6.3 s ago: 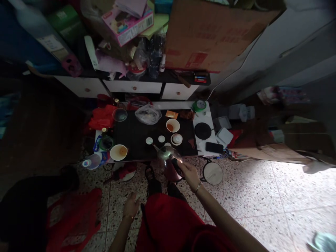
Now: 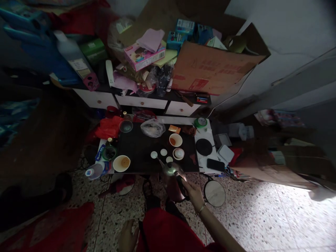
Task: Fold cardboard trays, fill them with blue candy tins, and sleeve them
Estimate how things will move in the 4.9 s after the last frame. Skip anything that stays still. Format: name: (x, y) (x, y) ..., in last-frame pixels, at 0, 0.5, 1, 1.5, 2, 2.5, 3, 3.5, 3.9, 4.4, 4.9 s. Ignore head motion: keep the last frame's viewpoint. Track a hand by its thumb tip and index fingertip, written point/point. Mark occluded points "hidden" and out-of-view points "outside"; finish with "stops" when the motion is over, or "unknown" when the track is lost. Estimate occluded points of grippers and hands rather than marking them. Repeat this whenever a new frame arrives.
steel kettle with black handle: hidden (175, 179) (177, 181) (191, 186) (201, 188) (207, 192) (204, 188) (196, 178) (188, 171) (185, 172) (190, 173)
small white teacup: (164, 152) (164, 152) (164, 152) (164, 152) (164, 152) (166, 148) (167, 144) (165, 147) stops
left hand: (135, 229)/(136, 221) (135, 219)/(135, 214) unknown

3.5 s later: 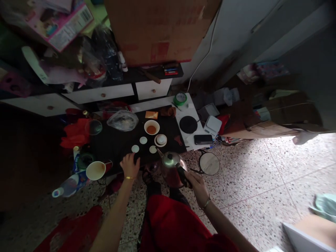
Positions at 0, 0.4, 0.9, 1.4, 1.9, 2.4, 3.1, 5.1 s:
steel kettle with black handle: (173, 169) (162, 164) (159, 167) (165, 165) (175, 166) (174, 165) (157, 163) (198, 118)
left hand: (139, 158)/(135, 153) (136, 195)/(135, 191) (133, 190)/(132, 187) (139, 157)/(136, 151) (145, 141)/(142, 138) (144, 140)/(142, 135) (130, 198)/(130, 193) unknown
right hand: (185, 171)/(187, 183) (171, 163)/(174, 174) (167, 166)/(172, 177) (176, 168)/(178, 179) (186, 170)/(187, 182) (185, 169)/(185, 180) (165, 163)/(168, 174) (220, 117)/(216, 126)

